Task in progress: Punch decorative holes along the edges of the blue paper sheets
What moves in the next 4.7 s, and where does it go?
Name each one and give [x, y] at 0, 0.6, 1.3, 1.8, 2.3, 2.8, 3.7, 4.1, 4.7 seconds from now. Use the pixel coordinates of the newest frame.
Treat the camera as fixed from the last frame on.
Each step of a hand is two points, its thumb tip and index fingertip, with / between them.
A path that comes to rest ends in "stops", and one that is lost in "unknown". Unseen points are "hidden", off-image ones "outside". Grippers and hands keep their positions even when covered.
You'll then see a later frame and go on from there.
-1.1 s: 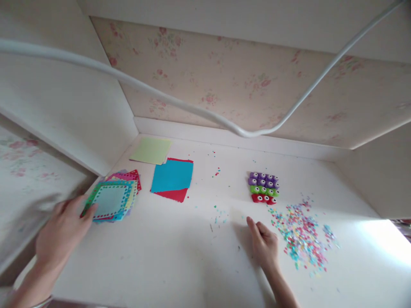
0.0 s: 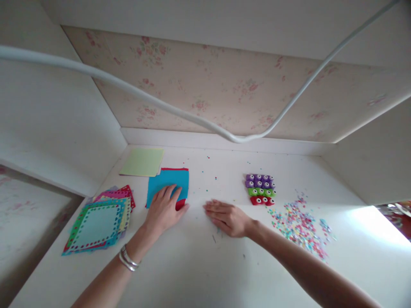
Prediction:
blue paper sheet: [171, 182] [165, 186] [172, 188] [171, 188] [170, 185] [170, 187] [165, 190] [168, 195] [168, 195]
left hand: [186, 203]/[182, 188] [174, 202]/[174, 192] [172, 203]/[175, 196] [172, 204]/[175, 198] [169, 200]/[169, 199] [168, 203]/[168, 196] [164, 210]/[164, 198] [170, 210]/[169, 201] [223, 209]/[218, 195]
right hand: [214, 220]/[203, 212] [208, 186]/[205, 176] [200, 234]/[192, 228] [181, 226]/[175, 217] [176, 223]/[176, 207] [250, 236]/[247, 217] [198, 230]/[196, 212] [275, 235]/[269, 220] [246, 258]/[233, 245]

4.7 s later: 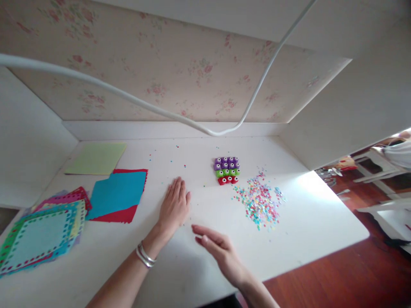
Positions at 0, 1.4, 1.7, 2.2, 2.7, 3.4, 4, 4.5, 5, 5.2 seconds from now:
left hand: [190, 194]/[186, 181] [230, 208]/[233, 193] [175, 169]/[173, 162] [174, 148]/[171, 142] [209, 182]/[204, 172] [230, 196]/[235, 192] [164, 192]/[164, 188] [166, 193]/[166, 191] [167, 194]/[167, 187] [167, 189]/[164, 183]
right hand: [205, 232]/[197, 224] [247, 212]/[240, 209] [247, 214]/[240, 212] [242, 216]/[234, 215] [237, 218]/[229, 216] [260, 224]/[251, 220] [227, 197]/[224, 191] [203, 231]/[192, 223] [251, 206]/[246, 201] [232, 213]/[224, 209]

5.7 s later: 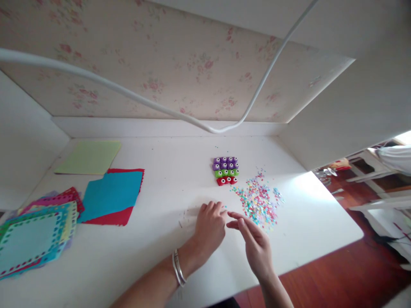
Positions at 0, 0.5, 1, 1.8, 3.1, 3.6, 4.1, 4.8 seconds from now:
cluster of purple, green and red craft punches: [225, 170] [225, 170] [225, 170] [225, 170] [225, 170] [225, 170] [225, 170] [217, 167]
red craft punch: [222, 181] [222, 181] [222, 181] [222, 181] [222, 181] [222, 181] [222, 181] [214, 177]
left hand: [222, 216]/[225, 216] [178, 178]/[177, 179] [154, 154]/[153, 151] [175, 143]/[172, 139] [203, 209]/[210, 206] [181, 211]/[187, 208] [197, 210]/[193, 196] [218, 177]/[210, 162]
right hand: [239, 221]/[230, 215] [226, 216]/[216, 208] [255, 210]/[252, 205] [242, 212]/[235, 208] [211, 143]/[214, 143] [234, 154]/[236, 154] [251, 159]/[252, 161] [228, 155]/[227, 153]

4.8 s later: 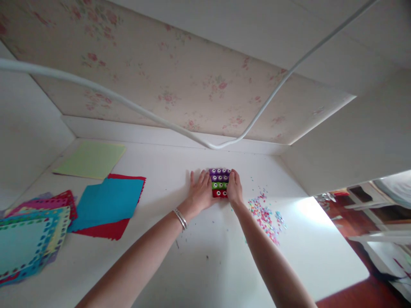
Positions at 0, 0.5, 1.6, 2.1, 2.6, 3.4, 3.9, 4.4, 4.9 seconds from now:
blue paper sheet: [118, 199] [118, 199] [118, 199] [118, 199] [118, 199] [123, 205] [119, 201] [148, 232] [188, 231]
blue paper sheet: [89, 205] [89, 205] [89, 205] [89, 205] [89, 205] [92, 210] [105, 209] [105, 209] [118, 205]
red scalloped paper: [109, 230] [109, 230] [109, 230] [109, 230] [109, 230] [126, 198] [125, 217] stops
cluster of purple, green and red craft punches: [220, 182] [192, 163] [188, 158] stops
red craft punch: [216, 193] [189, 172] [182, 167] stops
left hand: [221, 194]/[213, 176] [194, 175]/[187, 158] unknown
right hand: [233, 172]/[231, 169] [204, 152]/[204, 150] [205, 186]/[200, 184] [204, 186]/[200, 185] [203, 187]/[199, 186] [200, 187]/[197, 188] [153, 227]/[147, 220] [167, 236]/[167, 220] [201, 231]/[199, 222]

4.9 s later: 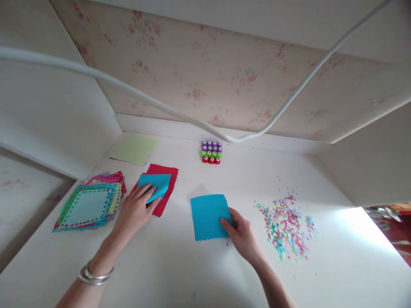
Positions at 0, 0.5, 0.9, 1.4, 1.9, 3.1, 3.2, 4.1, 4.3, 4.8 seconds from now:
blue paper sheet: [211, 216] [211, 222] [210, 219] [214, 213] [210, 211] [208, 213] [208, 212] [213, 220] [213, 219] [221, 225]
red craft punch: [205, 159] [205, 159] [205, 159] [205, 159] [205, 159] [205, 159] [205, 159] [193, 178] [191, 175] [194, 182]
left hand: [158, 197]/[157, 188] [160, 198]/[151, 180] [156, 192]/[153, 179] [153, 192]/[151, 180] [161, 194]/[158, 181] [199, 193]/[202, 188] [201, 178]/[205, 172] [192, 180]/[198, 176] [190, 177]/[195, 174] [192, 184]/[196, 180]
right hand: [223, 219]/[221, 211] [224, 221]/[220, 211] [223, 220]/[221, 210] [226, 217]/[231, 204] [222, 216]/[224, 203] [221, 214]/[223, 205] [217, 214]/[225, 201] [221, 212]/[224, 197] [221, 212]/[225, 201] [226, 217]/[230, 203]

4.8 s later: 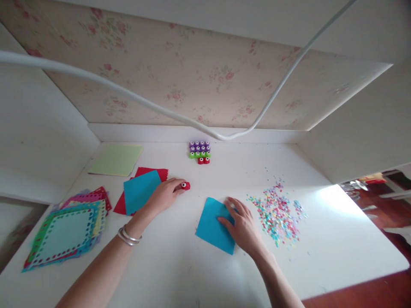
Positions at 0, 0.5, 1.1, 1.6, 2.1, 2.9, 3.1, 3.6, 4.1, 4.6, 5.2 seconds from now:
blue paper sheet: [217, 225] [216, 224] [216, 234] [217, 229] [218, 229] [218, 229] [218, 229] [218, 230] [215, 228] [212, 228] [211, 224]
red craft punch: [185, 186] [192, 201] [193, 203] [193, 204] [193, 205] [194, 204] [194, 204] [194, 204] [194, 205] stops
left hand: [183, 188]/[187, 183] [190, 204]/[195, 197] [191, 206]/[195, 199] [191, 207]/[196, 200] [191, 207]/[196, 200] [191, 207]/[196, 200] [191, 207]/[196, 200] [192, 207]/[197, 200] [192, 209]/[197, 200] [193, 213]/[195, 203] [192, 211]/[196, 203]
right hand: [221, 216]/[223, 201] [224, 215]/[222, 210] [219, 209]/[216, 206] [217, 204]/[216, 203] [218, 204]/[216, 203] [218, 205]/[216, 203] [218, 204]/[216, 203] [218, 205]/[216, 204] [216, 205]/[214, 204] [211, 221]/[207, 210] [210, 219]/[207, 210]

